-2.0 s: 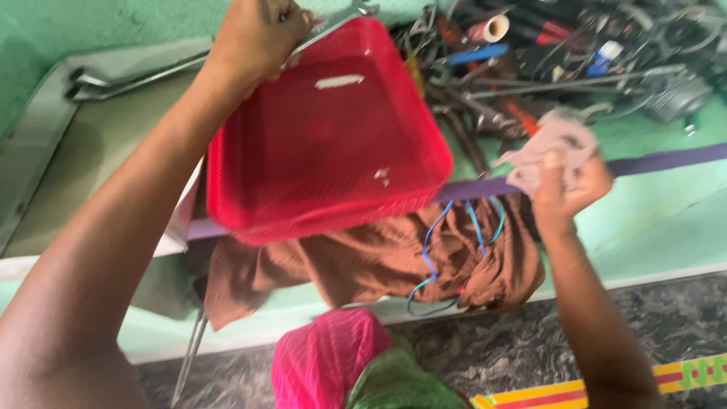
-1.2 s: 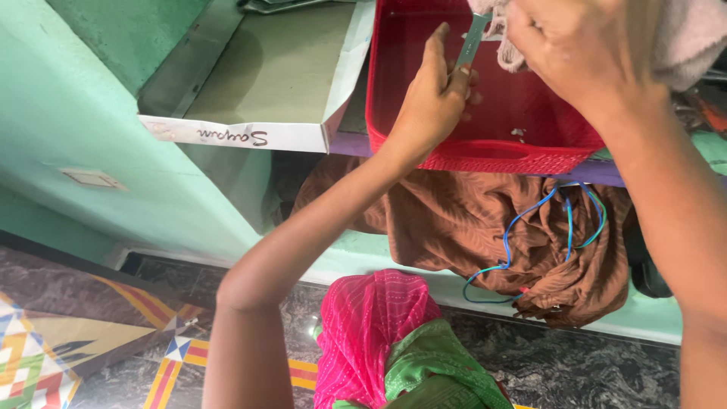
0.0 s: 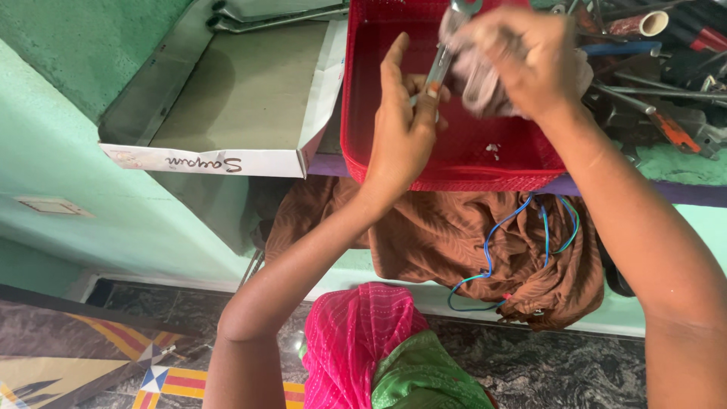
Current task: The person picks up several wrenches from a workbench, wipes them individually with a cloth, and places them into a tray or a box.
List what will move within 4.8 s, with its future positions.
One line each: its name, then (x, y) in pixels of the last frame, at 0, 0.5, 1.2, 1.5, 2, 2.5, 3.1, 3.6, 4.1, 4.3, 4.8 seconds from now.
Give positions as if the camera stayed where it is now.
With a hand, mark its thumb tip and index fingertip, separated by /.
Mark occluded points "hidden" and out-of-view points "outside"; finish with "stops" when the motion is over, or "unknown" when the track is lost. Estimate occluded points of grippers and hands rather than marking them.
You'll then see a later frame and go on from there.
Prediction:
silver open-ended wrench: (441, 61) (488, 48) (473, 61) (490, 63) (496, 59) (450, 30) (454, 25) (468, 46) (463, 47) (437, 53) (439, 70)
pale pink cloth: (488, 77) (496, 102) (500, 99) (501, 135) (509, 82) (526, 69) (480, 58) (507, 39) (696, 88) outside outside
left hand: (429, 94)/(401, 35) (470, 76)/(452, 62) (446, 93)/(438, 70) (468, 97)/(443, 79) (470, 103)/(471, 105) (437, 75)/(445, 75) (438, 75)/(443, 83) (438, 76)/(444, 89) (452, 46)/(411, 75) (444, 61)/(412, 62) (435, 82)/(422, 51)
right hand: (478, 44)/(466, 43) (496, 48)/(471, 35) (496, 30)/(481, 40) (469, 74)/(457, 72) (522, 18)/(502, 27) (529, 20)/(529, 5) (464, 63)/(449, 49) (508, 26)/(496, 8) (702, 72)/outside outside outside

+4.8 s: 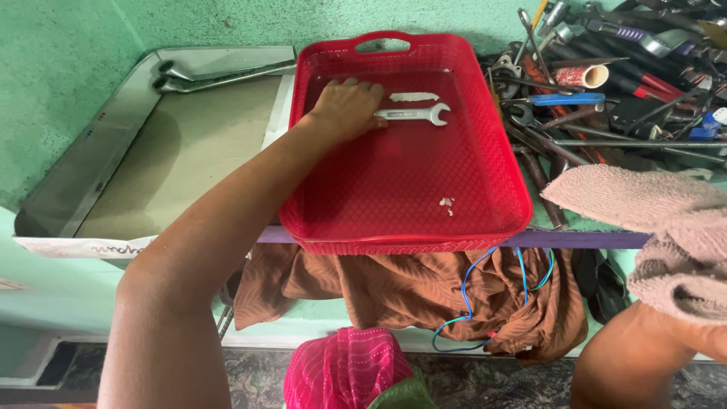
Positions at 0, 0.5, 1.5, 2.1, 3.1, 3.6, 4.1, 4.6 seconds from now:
silver open-ended wrench: (389, 115) (394, 112) (388, 99) (397, 97) (376, 98) stops
pale pink cloth: (670, 225) (703, 279) (698, 288) (691, 288) (463, 287) (487, 286) (489, 291) (492, 282)
red plastic tray: (403, 145) (403, 145) (403, 145) (403, 145) (375, 150) (383, 155) (382, 151) (366, 148)
left hand: (385, 127)/(370, 98) (374, 101)/(374, 100) (374, 92)/(374, 86) (391, 101)/(379, 93) (380, 261)/(386, 253) (409, 255)/(408, 252) (502, 97)/(502, 84) (489, 83)/(486, 78)
right hand: (663, 235)/(696, 210) (668, 252)/(713, 224) (649, 274)/(716, 239) (631, 278)/(708, 235) (459, 279)/(467, 243) (475, 271)/(488, 240) (472, 278)/(480, 237) (476, 277)/(488, 236)

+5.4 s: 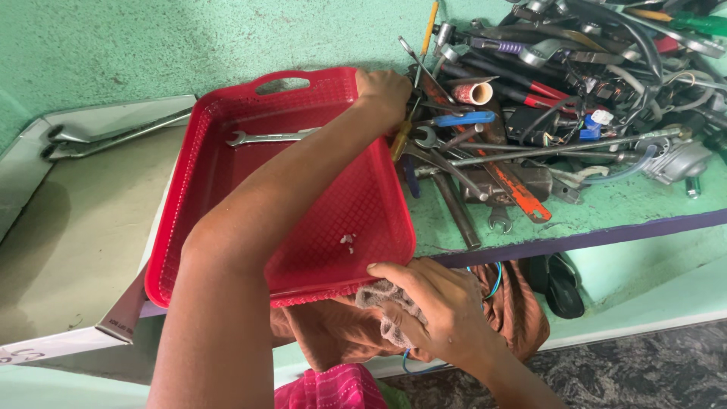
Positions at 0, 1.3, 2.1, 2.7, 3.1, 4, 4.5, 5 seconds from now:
silver open-ended wrench: (425, 69) (425, 69) (423, 71) (406, 41) (333, 84) (253, 210) (261, 202) (234, 208)
pale pink cloth: (391, 309) (390, 315) (387, 309) (397, 314) (437, 319) (287, 211) (312, 226) (299, 212)
left hand: (394, 115)/(396, 100) (381, 62)/(383, 68) (423, 57)/(421, 44) (395, 0)/(392, 8) (321, 34)/(316, 47) (221, 148)/(257, 123) (227, 146)/(255, 121) (211, 143)/(247, 128)
right hand: (380, 305)/(380, 266) (376, 311)/(379, 270) (376, 305)/(375, 267) (384, 306)/(381, 267) (424, 308)/(428, 274) (260, 190)/(245, 170) (271, 222)/(255, 212) (270, 264)/(254, 275)

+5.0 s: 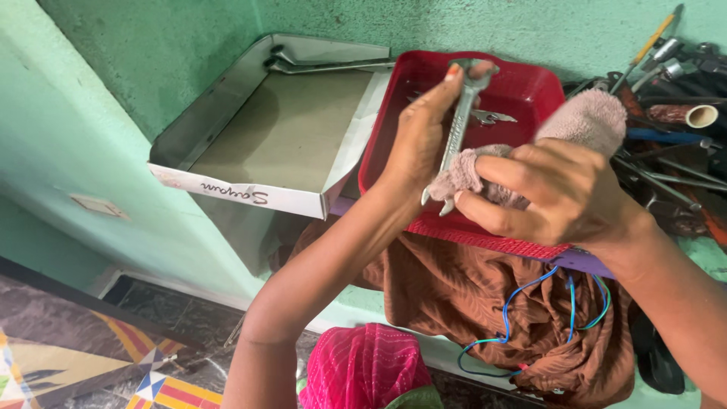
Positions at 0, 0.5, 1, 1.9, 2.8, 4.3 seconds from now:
silver open-ended wrench: (457, 134) (461, 139) (471, 140) (498, 128) (490, 116) (458, 139)
pale pink cloth: (534, 153) (523, 137) (520, 139) (571, 97) (558, 86) (541, 107)
left hand: (455, 74)/(486, 73) (461, 83)/(491, 85) (465, 94)/(493, 95) (470, 170)/(481, 146) (453, 152)/(469, 126) (437, 132)/(441, 120)
right hand: (473, 192)/(461, 193) (461, 179)/(453, 176) (469, 190)/(463, 188) (509, 135)/(510, 130) (537, 99)/(550, 108) (540, 94)/(550, 99)

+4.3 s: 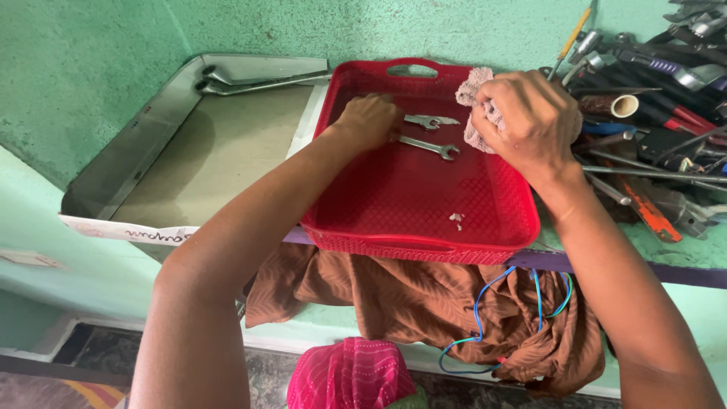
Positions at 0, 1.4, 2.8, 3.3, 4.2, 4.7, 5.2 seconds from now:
silver open-ended wrench: (409, 119) (409, 119) (419, 102) (423, 100) (396, 106) stops
silver open-ended wrench: (413, 142) (406, 134) (417, 113) (421, 112) (414, 112) (415, 112) (389, 124)
pale pink cloth: (483, 108) (524, 118) stops
left hand: (392, 138)/(394, 125) (405, 123)/(410, 122) (405, 114)/(408, 112) (407, 111)/(407, 112) (400, 120)/(397, 113) (403, 116)/(400, 103) (367, 102)/(352, 96)
right hand: (480, 95)/(490, 100) (516, 87)/(543, 94) (516, 94)/(540, 98) (518, 93)/(542, 98) (518, 92)/(544, 98) (523, 94)/(549, 96) (527, 99)/(548, 92)

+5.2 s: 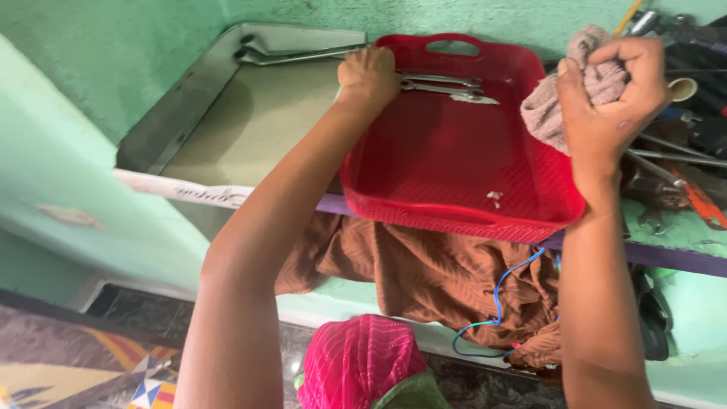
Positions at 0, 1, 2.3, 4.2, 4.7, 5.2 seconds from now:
pale pink cloth: (568, 93) (544, 112) outside hidden outside outside
left hand: (398, 78)/(383, 72) (369, 106)/(370, 55) (572, 31)/(563, 10) (652, 85)/(676, 61) (662, 88)/(681, 64) (660, 77)/(681, 63)
right hand: (573, 78)/(597, 71) (540, 104)/(558, 104) outside unknown

